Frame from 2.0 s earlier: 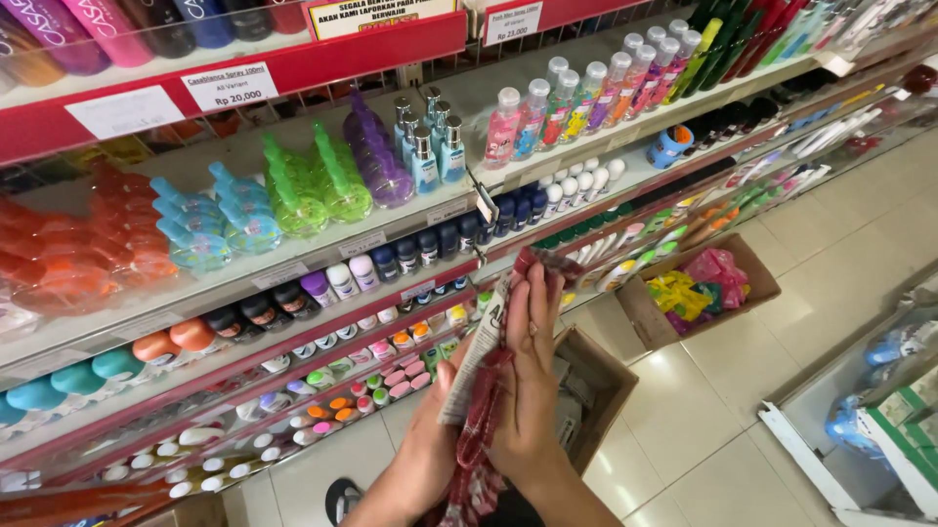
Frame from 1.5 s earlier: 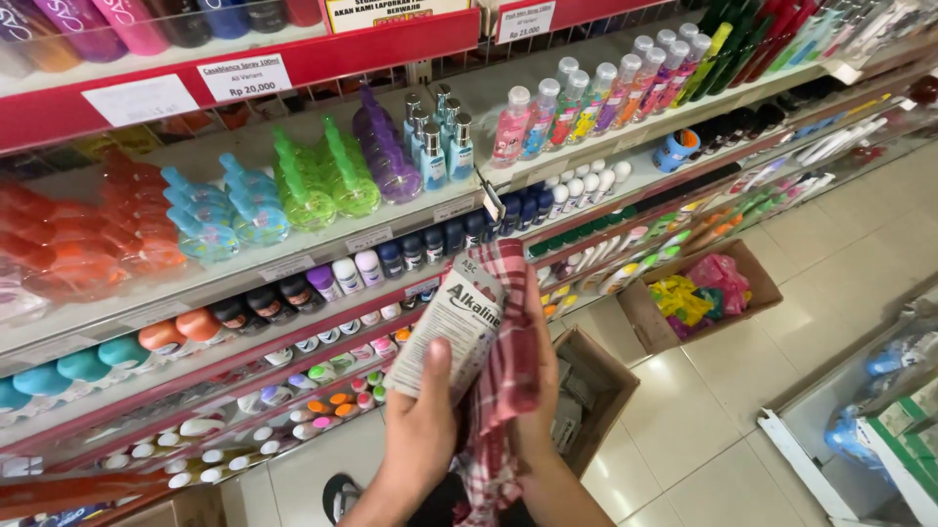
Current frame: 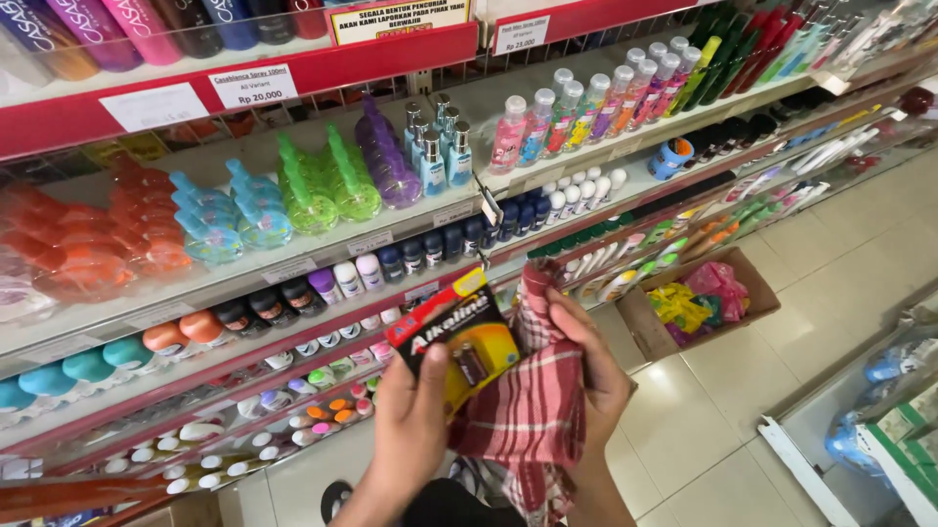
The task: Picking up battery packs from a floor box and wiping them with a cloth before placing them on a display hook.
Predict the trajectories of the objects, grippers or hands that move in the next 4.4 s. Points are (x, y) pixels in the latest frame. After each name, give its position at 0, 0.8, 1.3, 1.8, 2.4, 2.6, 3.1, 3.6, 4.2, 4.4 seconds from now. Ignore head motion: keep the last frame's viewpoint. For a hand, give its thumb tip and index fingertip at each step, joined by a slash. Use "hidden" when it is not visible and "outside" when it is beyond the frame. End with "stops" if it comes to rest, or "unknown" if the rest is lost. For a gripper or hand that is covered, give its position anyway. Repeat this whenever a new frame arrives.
red and white checked cloth: (525, 395) (466, 429) (439, 391) (513, 416) (507, 421) (516, 419) stops
yellow and black Alkaline battery pack: (457, 344) (456, 328) (455, 311) (434, 335) (401, 365) (394, 365) (185, 304) hidden hidden hidden
left hand: (427, 350)/(447, 329) (449, 344)/(439, 276) (398, 322)/(444, 291) (413, 341)/(431, 315) (425, 396)/(400, 331) (447, 435)/(368, 325) (110, 379)/(50, 338) unknown
right hand: (538, 347)/(544, 307) (490, 404)/(484, 342) (441, 402)/(428, 375) (535, 360)/(520, 334) (465, 422)/(466, 387) (459, 403)/(427, 384) (275, 347)/(264, 320) unknown

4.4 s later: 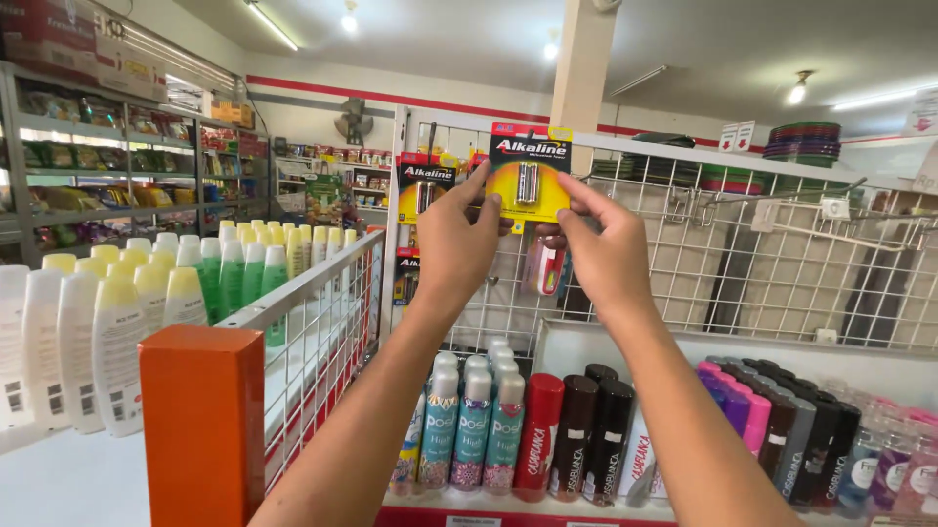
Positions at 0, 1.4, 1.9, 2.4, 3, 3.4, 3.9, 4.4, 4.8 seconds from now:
left hand: (497, 200)/(486, 157) outside/(697, 487) outside outside outside outside outside outside outside
right hand: (565, 215)/(560, 175) (719, 512)/(717, 425) outside outside outside outside outside outside outside

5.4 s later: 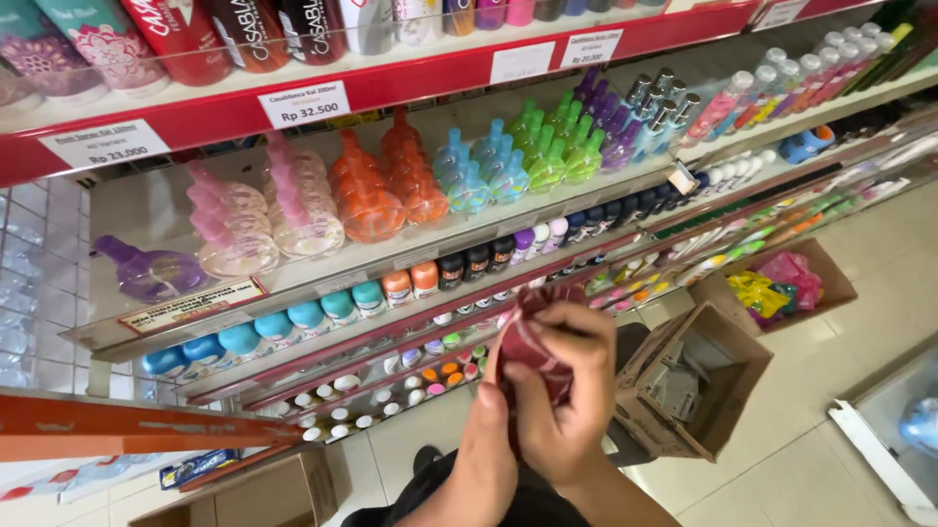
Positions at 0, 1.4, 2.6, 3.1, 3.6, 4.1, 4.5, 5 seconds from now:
red and white checked cloth: (535, 351) (540, 363) (506, 364) (529, 402) (544, 297) (504, 325) (588, 314) (577, 287)
yellow and black Alkaline battery pack: (495, 359) (496, 351) (454, 333) (510, 357) (491, 375) (507, 378) (523, 382) (534, 339)
left hand: (470, 379)/(518, 314) (482, 356)/(516, 400) (397, 295)/(453, 284) (495, 332)/(505, 295) (476, 343)/(513, 325) (480, 317)/(528, 310) (517, 332)/(569, 319) (512, 323)/(541, 274)
right hand: (512, 370)/(535, 343) (535, 350)/(550, 342) (510, 378)/(517, 342) (544, 414)/(555, 344) (505, 340)/(516, 288) (510, 342)/(511, 296) (564, 343)/(581, 294) (593, 312)/(622, 277)

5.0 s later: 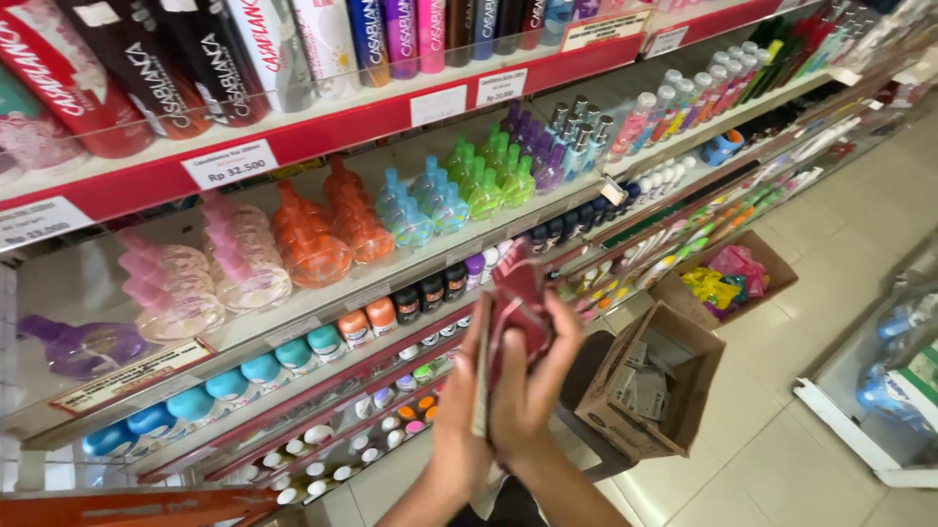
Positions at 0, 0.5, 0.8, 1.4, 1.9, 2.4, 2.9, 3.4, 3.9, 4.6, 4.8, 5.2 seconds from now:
red and white checked cloth: (517, 310) (579, 345) (635, 341) (693, 379) (755, 298) (812, 269) (786, 265) (783, 283) (767, 271) (646, 390) (620, 407) (667, 396)
yellow and black Alkaline battery pack: (482, 366) (530, 384) (575, 373) (677, 340) (674, 302) (734, 311) (733, 307) (769, 299) (680, 297) (626, 319) (625, 327) (584, 322)
left hand: (456, 354)/(484, 302) (506, 356)/(546, 333) (557, 352)/(606, 338) (660, 312)/(655, 274) (687, 308)/(690, 294) (737, 315)/(735, 288) (727, 308)/(717, 280) (758, 297)/(745, 270) (682, 314)/(700, 296) (628, 331)/(611, 318) (629, 345)/(607, 320) (593, 355)/(533, 323)
right hand: (533, 333)/(555, 296) (544, 377)/(571, 356) (597, 370)/(625, 354) (669, 373)/(691, 345) (718, 355)/(736, 328) (759, 296)/(779, 273) (764, 285)/(780, 265) (747, 306)/(761, 284) (722, 304)/(744, 279) (641, 424)/(631, 381) (635, 452)/(615, 407) (632, 358)/(610, 351)

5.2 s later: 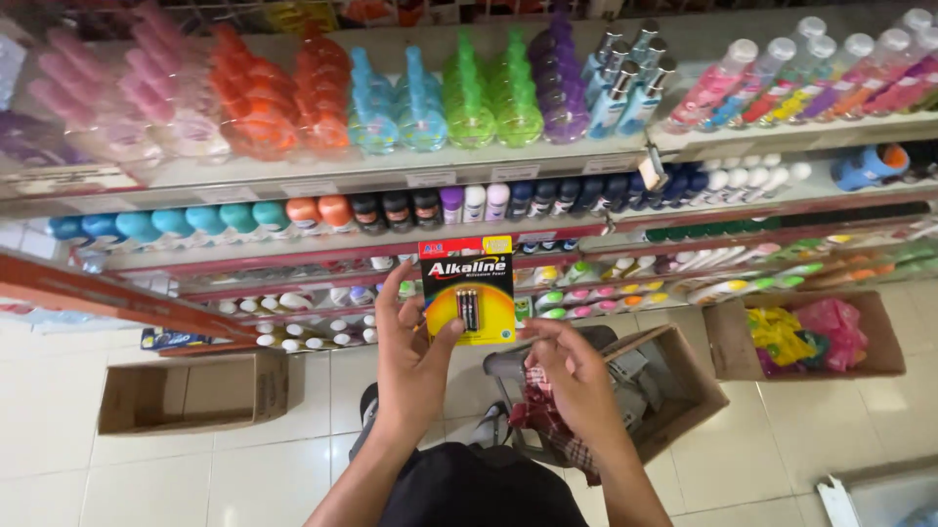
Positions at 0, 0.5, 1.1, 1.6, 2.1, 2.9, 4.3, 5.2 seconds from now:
yellow and black Alkaline battery pack: (467, 291) (191, 155) hidden hidden hidden hidden hidden hidden
left hand: (458, 331)/(407, 269) (149, 223)/(82, 142) unknown
right hand: (531, 354)/(518, 337) (290, 218)/(289, 175) unknown

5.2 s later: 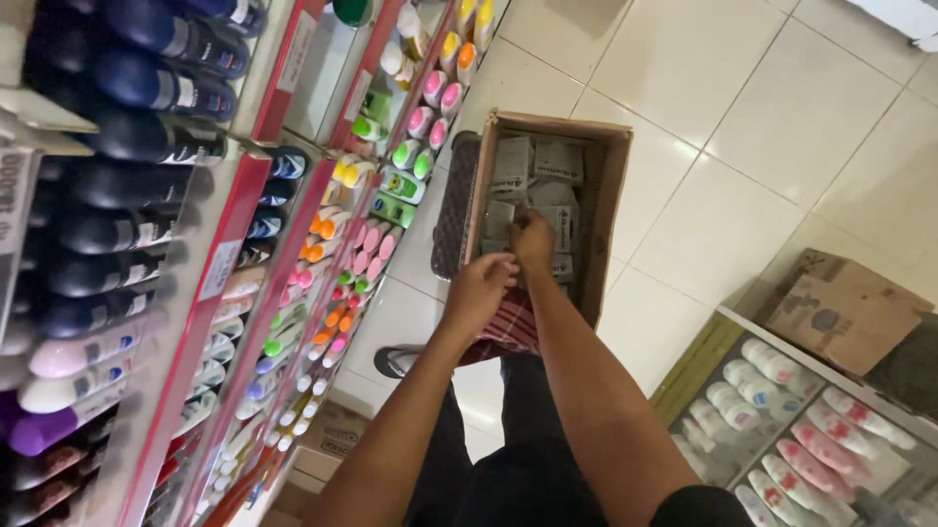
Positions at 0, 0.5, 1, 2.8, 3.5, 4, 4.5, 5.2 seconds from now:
red and white checked cloth: (504, 325) (504, 325) (504, 325) hidden outside outside outside outside
black and red Alkaline battery pack: (506, 222) (503, 225) (510, 288) outside outside outside outside outside
left hand: (499, 264)/(509, 258) (495, 262)/(507, 258) (460, 244)/(510, 260) outside outside outside outside outside
right hand: (509, 220)/(515, 210) (503, 228)/(507, 225) (532, 327)/(536, 319) unknown

